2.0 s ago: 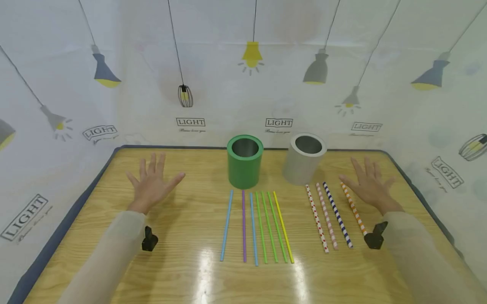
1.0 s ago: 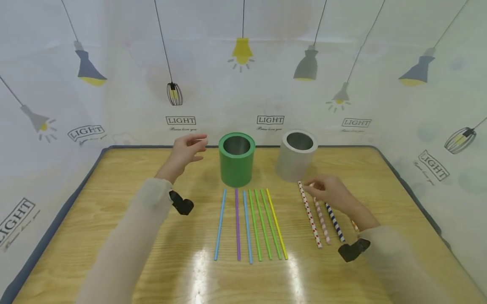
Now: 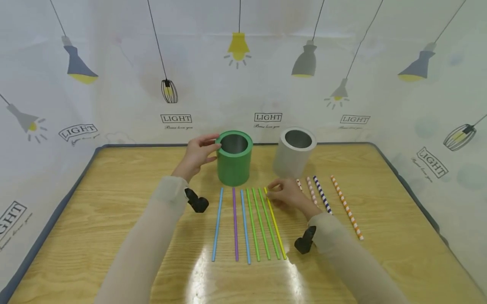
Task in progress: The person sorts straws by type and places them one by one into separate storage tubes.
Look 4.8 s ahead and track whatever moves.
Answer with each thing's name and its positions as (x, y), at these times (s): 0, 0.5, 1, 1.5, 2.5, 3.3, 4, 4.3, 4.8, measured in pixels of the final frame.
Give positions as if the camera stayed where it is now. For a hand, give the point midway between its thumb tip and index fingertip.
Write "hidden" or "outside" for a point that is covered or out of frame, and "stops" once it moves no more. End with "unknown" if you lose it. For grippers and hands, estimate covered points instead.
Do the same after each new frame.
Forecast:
yellow plastic straw: (275, 223) (275, 223) (279, 223) (283, 216) (264, 136) (238, 118) (233, 137) stops
right hand: (267, 190) (265, 191) (267, 192) (269, 183) (259, 108) (238, 92) (233, 127) stops

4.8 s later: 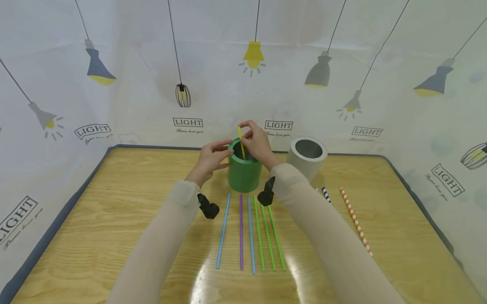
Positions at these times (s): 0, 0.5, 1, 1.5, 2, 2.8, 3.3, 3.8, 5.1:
green plastic straw: (275, 233) (275, 233) (275, 233) (275, 233) (275, 233) (275, 233) (276, 232) (282, 233) (286, 228)
right hand: (242, 133) (242, 133) (255, 135) (269, 157) (272, 187) (269, 198) (267, 199) (268, 200) (271, 196)

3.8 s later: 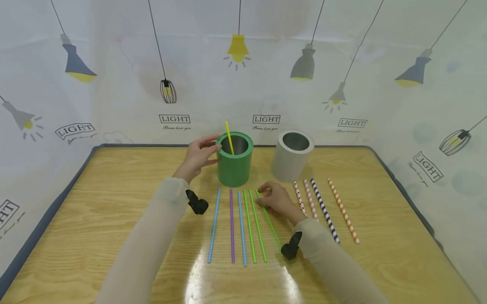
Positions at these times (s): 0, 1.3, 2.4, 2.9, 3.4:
green plastic straw: (272, 225) (276, 221) (266, 172) (253, 130) (242, 109)
right hand: (257, 194) (261, 191) (256, 137) (252, 101) (246, 83)

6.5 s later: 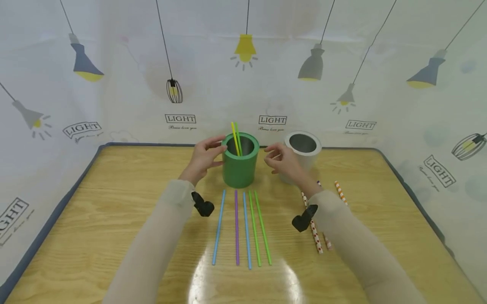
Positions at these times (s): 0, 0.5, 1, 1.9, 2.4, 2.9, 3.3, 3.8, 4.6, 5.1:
green plastic straw: (263, 228) (263, 228) (263, 228) (264, 227) (268, 227) (270, 226) (273, 214) (273, 193) (262, 143) (252, 112)
right hand: (264, 156) (260, 185) (258, 193) (255, 195) (258, 195) (258, 193) (261, 180) (265, 159) (261, 111) (256, 84)

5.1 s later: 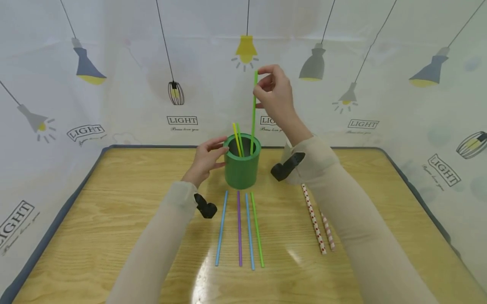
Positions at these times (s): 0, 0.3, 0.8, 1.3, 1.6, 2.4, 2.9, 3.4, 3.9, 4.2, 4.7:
green plastic straw: (253, 112) (251, 119) (247, 137) (244, 141) stops
right hand: (257, 84) (253, 95) (247, 123) (245, 130) (243, 130) (251, 131) (262, 152) (262, 184) (255, 193) stops

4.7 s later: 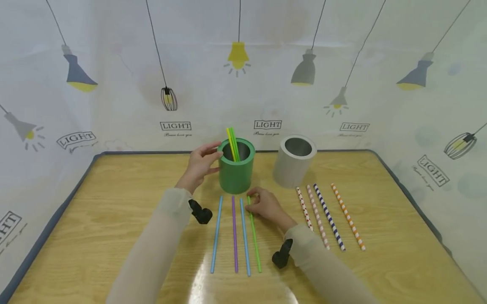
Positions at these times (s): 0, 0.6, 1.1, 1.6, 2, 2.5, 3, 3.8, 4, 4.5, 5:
green plastic straw: (254, 234) (261, 232) (262, 228) (260, 212) (260, 195) (259, 170) (251, 130) (249, 126) (248, 134) (241, 143) (241, 144)
right hand: (248, 199) (249, 199) (252, 191) (251, 177) (252, 160) (254, 131) (251, 98) (250, 99) (247, 112) (241, 129) (239, 133)

